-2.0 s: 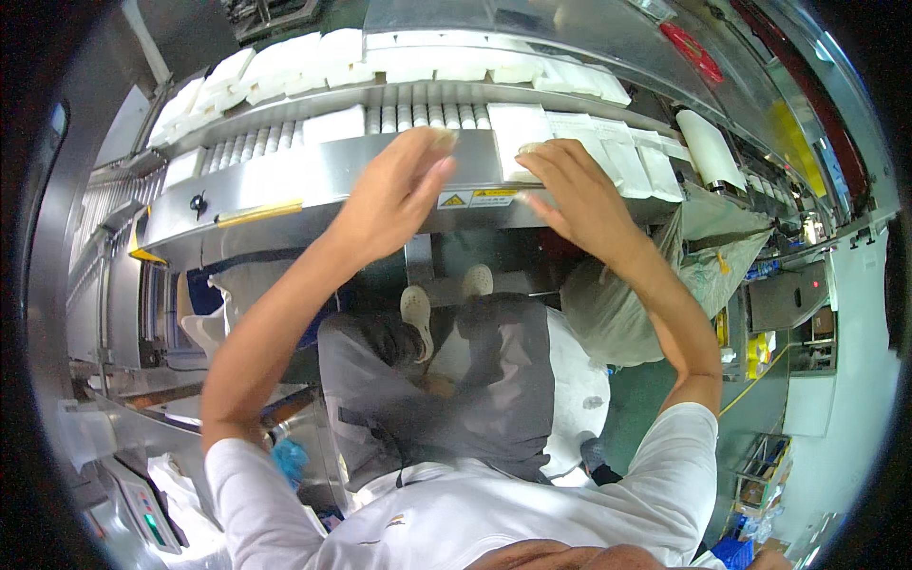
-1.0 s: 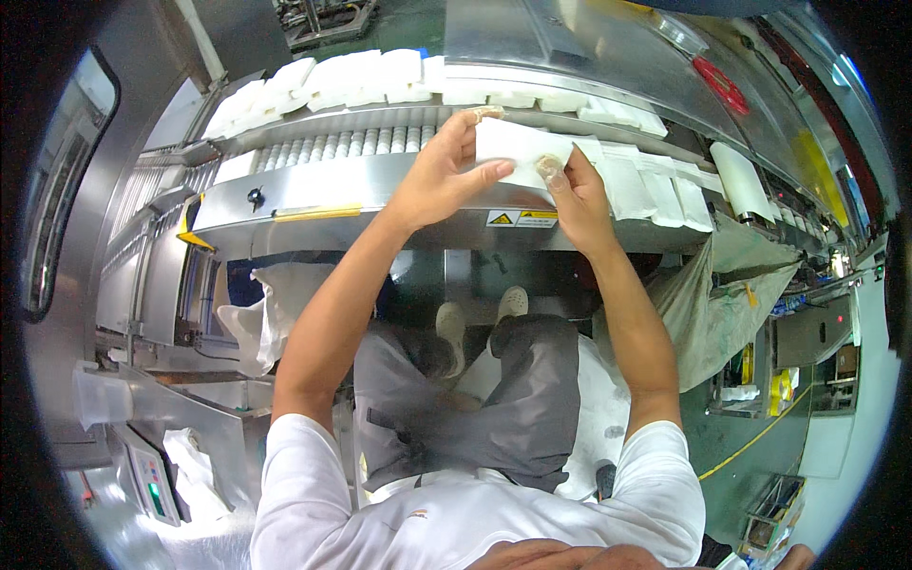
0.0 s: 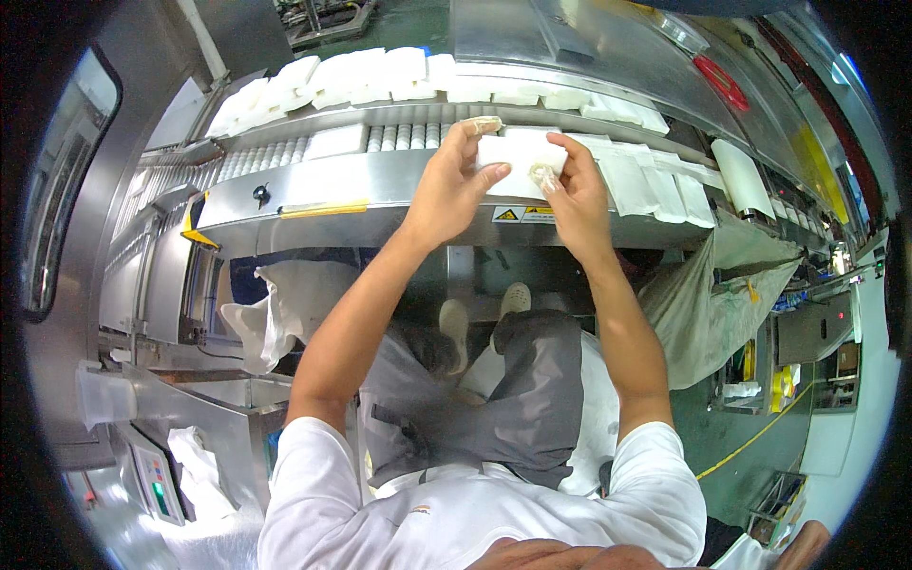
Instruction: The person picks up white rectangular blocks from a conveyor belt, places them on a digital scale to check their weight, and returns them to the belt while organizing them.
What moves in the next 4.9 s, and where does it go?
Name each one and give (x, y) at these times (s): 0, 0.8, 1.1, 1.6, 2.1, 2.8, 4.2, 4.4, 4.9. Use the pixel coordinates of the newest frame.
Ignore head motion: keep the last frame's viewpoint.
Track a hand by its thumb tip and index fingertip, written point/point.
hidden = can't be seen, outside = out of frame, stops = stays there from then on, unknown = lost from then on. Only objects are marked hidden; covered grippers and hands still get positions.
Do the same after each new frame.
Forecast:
white rectangular tissue block: (519, 161) (485, 325) (476, 334) (405, 381) (167, 497) (139, 485) (245, 413) (410, 321) (576, 181)
left hand: (507, 167)/(497, 127) (475, 329)/(444, 269) (465, 341)/(432, 281) (395, 384)/(355, 339) (161, 506)/(153, 499) (125, 495)/(142, 499) (228, 421)/(193, 361) (408, 327)/(396, 250) (580, 169)/(577, 118)
right hand: (540, 175)/(548, 137) (566, 329)/(562, 251) (500, 336)/(500, 298) (424, 375)/(427, 350) (435, 318)/(428, 328) (438, 314)/(435, 323) (406, 304)/(367, 314) (478, 330)/(416, 291) (585, 219)/(578, 212)

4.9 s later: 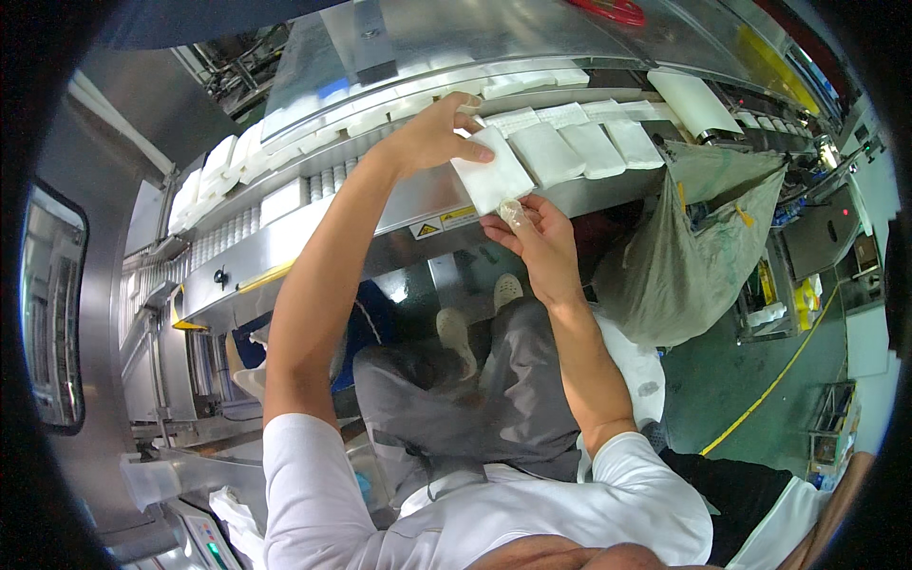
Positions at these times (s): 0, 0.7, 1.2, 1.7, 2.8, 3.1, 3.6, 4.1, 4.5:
left hand: (490, 157)/(478, 106) (436, 153)/(407, 129) (423, 175)/(399, 157) (382, 151)/(369, 140) (399, 158)/(394, 148) (400, 163)/(394, 146) (317, 157)/(328, 146) (331, 172)/(342, 166) (335, 180)/(343, 171)
right hand: (507, 207)/(504, 200) (492, 81)/(499, 43) (497, 76)/(484, 54) (484, 68)/(472, 48) (437, 92)/(409, 43) (446, 93)/(423, 59) (428, 127)/(416, 96) (391, 228)/(371, 193) (405, 118)/(388, 58)

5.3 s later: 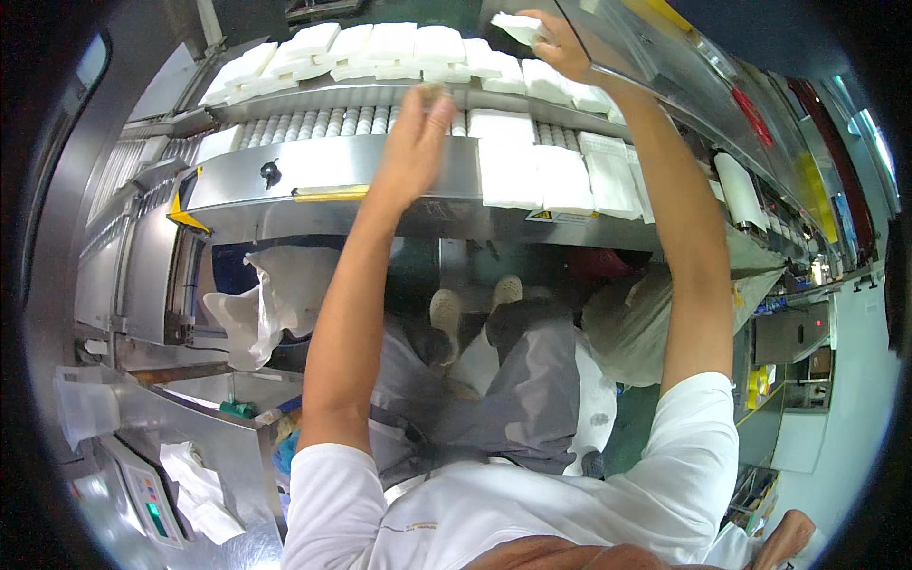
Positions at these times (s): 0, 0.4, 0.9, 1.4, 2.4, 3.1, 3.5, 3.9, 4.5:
white rectangular tissue block: (519, 27) (451, 159) (448, 166) (438, 163) (454, 163) stops
white rectangular tissue block: hidden hidden hidden hidden (456, 17) (381, 157) (389, 153) (388, 159) (604, 129)
left hand: (441, 103)/(442, 95) (332, 115)/(347, 103) (350, 246)/(349, 180) (528, 404)/(548, 355) (472, 431)/(482, 397) (458, 437)/(466, 408) (452, 436)/(463, 405) (447, 433)/(458, 402) (441, 430)/(451, 397)
right hand: (536, 50)/(515, 27) (445, 165)/(446, 137) (440, 206)/(439, 146) (429, 202)/(429, 145) (463, 28)/(440, 11) (381, 171)/(376, 136) (381, 176)/(374, 135) (383, 193)/(371, 143) (633, 134)/(621, 125)

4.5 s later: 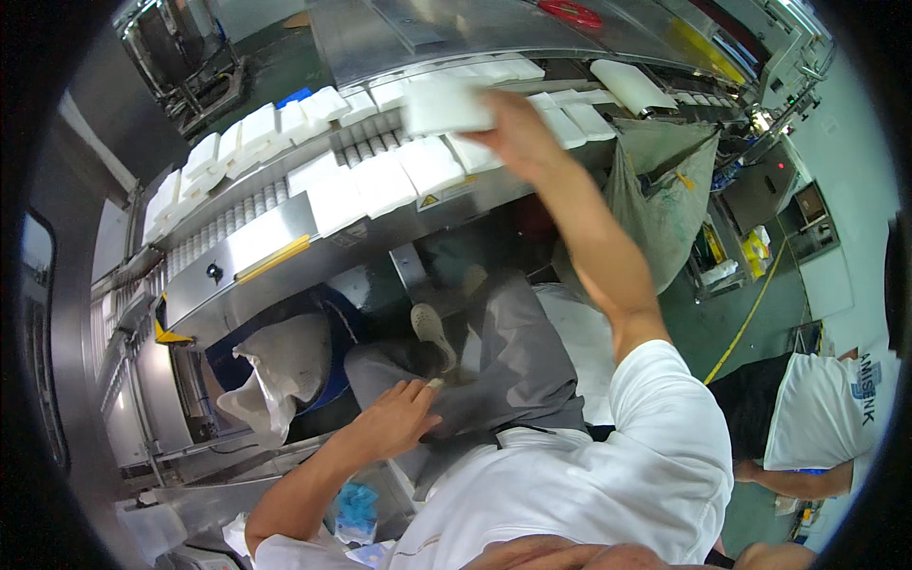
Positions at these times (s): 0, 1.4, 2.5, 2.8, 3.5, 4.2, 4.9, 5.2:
white rectangular tissue block: (446, 107) (617, 120) stops
left hand: (436, 421)/(434, 389) (433, 422)/(425, 397) (432, 427)/(422, 404) stops
right hand: (473, 96)/(463, 94) (542, 258)/(542, 247) (522, 174)/(509, 132) (505, 171)/(476, 147) (403, 210)/(372, 176) (364, 232)/(329, 185) (377, 230)/(369, 194) (377, 231)/(369, 200)

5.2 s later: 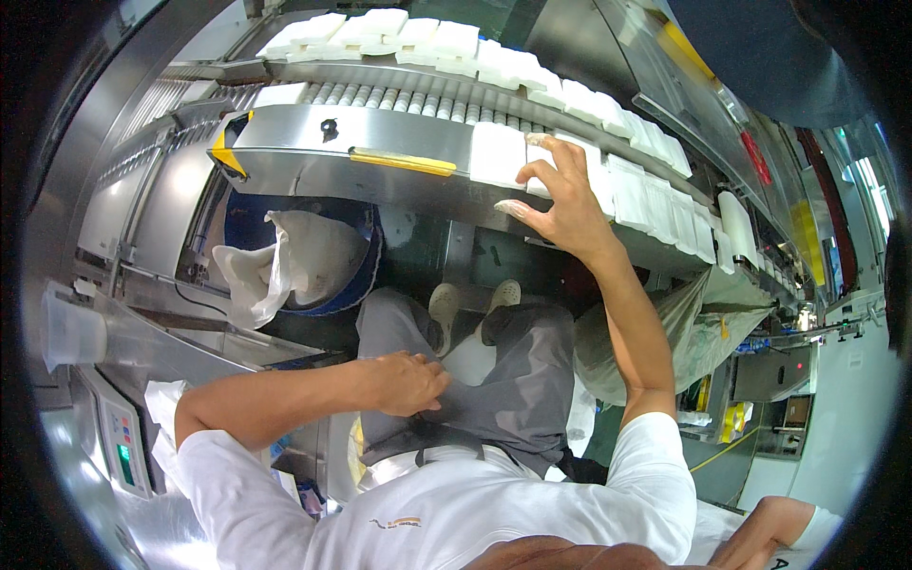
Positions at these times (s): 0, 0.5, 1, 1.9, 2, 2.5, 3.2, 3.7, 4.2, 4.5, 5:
white rectangular tissue block: (497, 155) (497, 155) (497, 155) (497, 155) (497, 155) (497, 155) (455, 256) (474, 274) (478, 282) (482, 284) (485, 293)
left hand: (435, 409)/(429, 383) (436, 409)/(430, 382) (435, 410)/(431, 382) (436, 409)/(430, 382) (436, 409)/(430, 382) (436, 405)/(432, 378) (437, 253)/(455, 244) (465, 283)/(465, 250) (468, 290)/(469, 260) (472, 293)/(472, 262) (474, 301)/(478, 270)
right hand: (511, 206)/(527, 177) (508, 205)/(525, 175) (511, 206)/(524, 171) (512, 204)/(526, 172) (511, 203)/(526, 173) (507, 209)/(514, 167) (490, 300)/(477, 287) (509, 318)/(520, 284) (530, 328)/(530, 298) (525, 348)/(533, 320) (522, 348)/(527, 328)

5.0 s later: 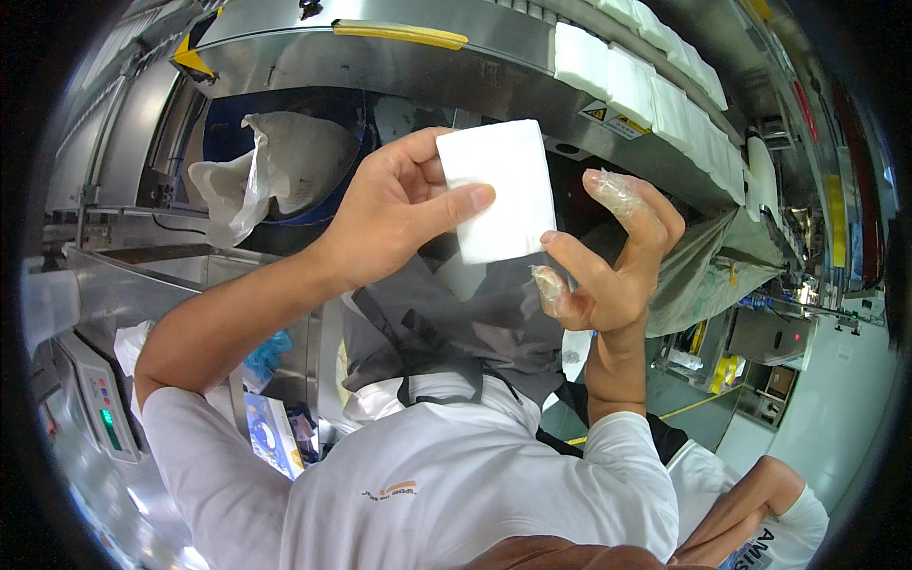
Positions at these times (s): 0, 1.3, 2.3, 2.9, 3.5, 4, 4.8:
white rectangular tissue block: (497, 191) (504, 206) (546, 189) (549, 197) stops
left hand: (488, 196)/(493, 160) (496, 206)/(503, 168) (502, 242)/(518, 201) (504, 238)/(517, 206) (501, 237)/(515, 205) (503, 233)/(513, 204) (501, 235)/(518, 196)
right hand: (544, 263)/(554, 237) (551, 267)/(571, 239) (562, 211)/(585, 198) (556, 232)/(589, 210) (552, 233)/(586, 213) (548, 234)/(582, 214) (553, 236)/(590, 214)

